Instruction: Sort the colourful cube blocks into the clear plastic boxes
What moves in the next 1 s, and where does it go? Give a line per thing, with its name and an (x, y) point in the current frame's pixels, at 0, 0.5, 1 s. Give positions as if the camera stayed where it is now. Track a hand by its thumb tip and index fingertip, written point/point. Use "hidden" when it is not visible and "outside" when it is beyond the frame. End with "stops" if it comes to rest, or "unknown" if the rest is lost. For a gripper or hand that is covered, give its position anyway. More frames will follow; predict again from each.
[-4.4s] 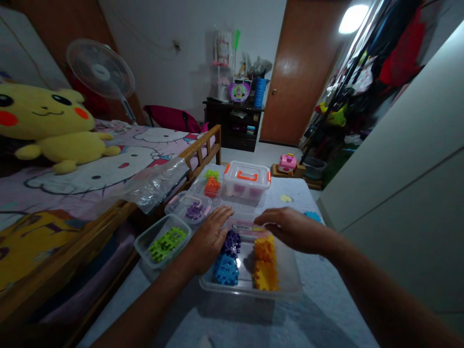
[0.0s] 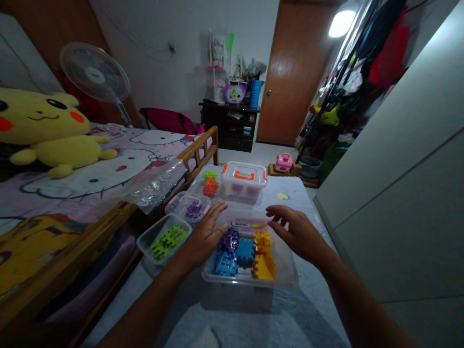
blue toothed cube block: (246, 251) (249, 251) (258, 216)
large open clear plastic box: (249, 253) (250, 251) (261, 216)
left hand: (226, 223)/(227, 206) (212, 265)/(211, 243) (232, 221)/(229, 207)
right hand: (271, 223)/(265, 216) (291, 261)/(284, 250) (295, 223)/(290, 216)

